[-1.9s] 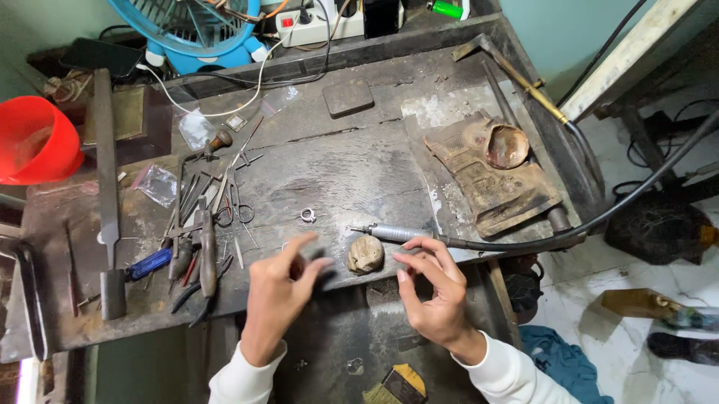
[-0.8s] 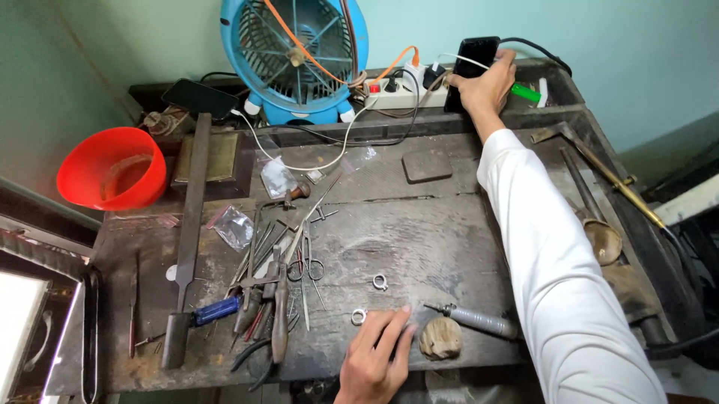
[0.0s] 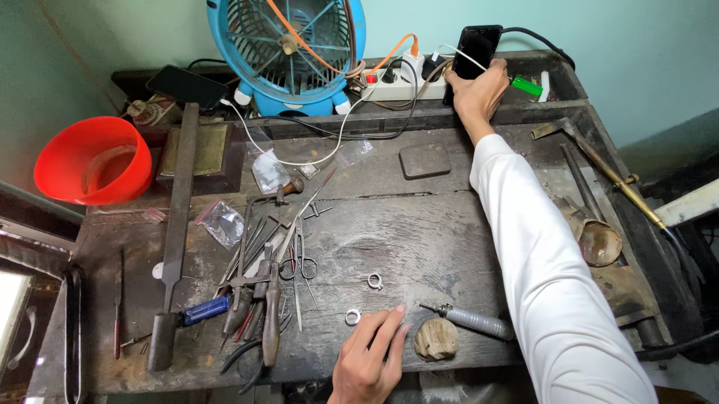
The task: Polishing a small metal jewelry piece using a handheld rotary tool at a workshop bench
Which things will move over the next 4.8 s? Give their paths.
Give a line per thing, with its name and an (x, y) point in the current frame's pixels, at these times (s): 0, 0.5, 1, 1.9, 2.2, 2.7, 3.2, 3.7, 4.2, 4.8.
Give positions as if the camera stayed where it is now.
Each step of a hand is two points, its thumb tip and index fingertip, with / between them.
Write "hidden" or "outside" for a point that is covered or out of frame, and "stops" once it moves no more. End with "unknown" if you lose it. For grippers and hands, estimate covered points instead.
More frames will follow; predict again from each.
silver ring: (353, 318) (353, 318) (353, 318) (353, 318) (353, 318) (353, 318) (359, 317) (366, 316) (414, 304) (440, 302)
silver rotary tool with black flexible shaft: (477, 322) (477, 322) (477, 322) (477, 322) (477, 322) (477, 322) (477, 322) (477, 322) (482, 327) (531, 339)
black smartphone: (472, 63) (471, 65) (471, 81) stops
left hand: (405, 325)/(401, 310) (393, 321)/(388, 307) (386, 319)/(382, 304) (392, 317)/(377, 301) (391, 316)/(376, 301) (391, 314)/(376, 302) (388, 328)/(373, 303) (365, 322)/(367, 306) (418, 317)/(410, 296) (442, 317)/(436, 291)
right hand: (447, 71)/(488, 66) (443, 81)/(519, 47) (482, 124)/(559, 74) (463, 91)/(489, 40) (468, 61)/(497, 39) (459, 96)/(494, 36) (504, 132)/(555, 70) (505, 347)/(529, 316) (479, 341)/(482, 308) (510, 346)/(508, 320)

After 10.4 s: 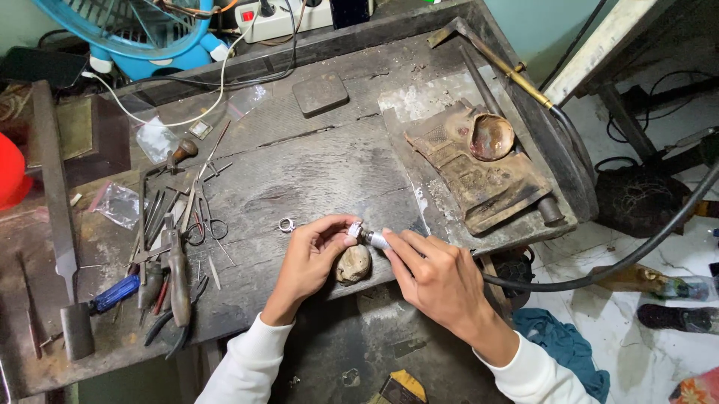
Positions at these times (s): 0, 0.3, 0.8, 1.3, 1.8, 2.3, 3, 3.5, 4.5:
silver rotary tool with black flexible shaft: (406, 250) (405, 249) (404, 252) (405, 252) (406, 251) (405, 255) (405, 257) (425, 253) (408, 253)
left hand: (357, 237)/(358, 218) (358, 236)/(358, 219) (358, 238)/(360, 221) (357, 238)/(359, 222) (356, 237)/(357, 218) (356, 238)/(356, 220) (355, 238)/(359, 225) (341, 227)/(347, 209) (356, 237)/(361, 220)
right hand: (391, 248)/(382, 238) (390, 247)/(382, 238) (387, 250)/(381, 242) (389, 251)/(381, 240) (390, 250)/(382, 240) (390, 253)/(382, 244) (388, 254)/(384, 236) (407, 251)/(404, 234) (390, 251)/(385, 235)

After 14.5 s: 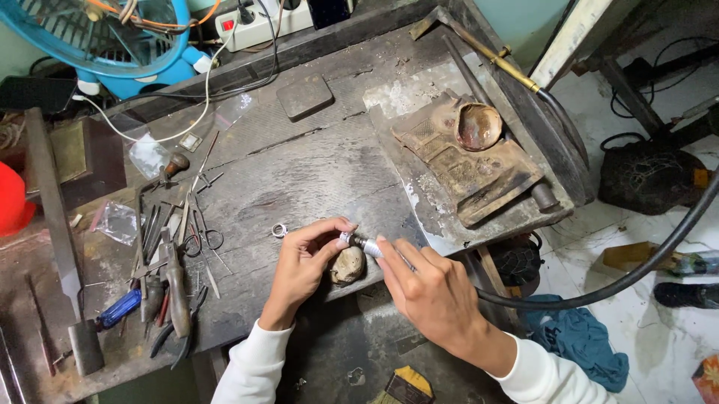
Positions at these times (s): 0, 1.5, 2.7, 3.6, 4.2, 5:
silver ring: (345, 237) (347, 233) (336, 224) (346, 233) (341, 226) (346, 232)
left hand: (346, 241)/(351, 229) (346, 240)/(351, 226) (328, 225)/(340, 213) (346, 240)/(351, 227) (340, 231)/(344, 214) (346, 237)/(352, 224)
right hand: (381, 259)/(378, 239) (381, 256)/(377, 235) (395, 254)/(391, 236) (382, 253)/(378, 235) stops

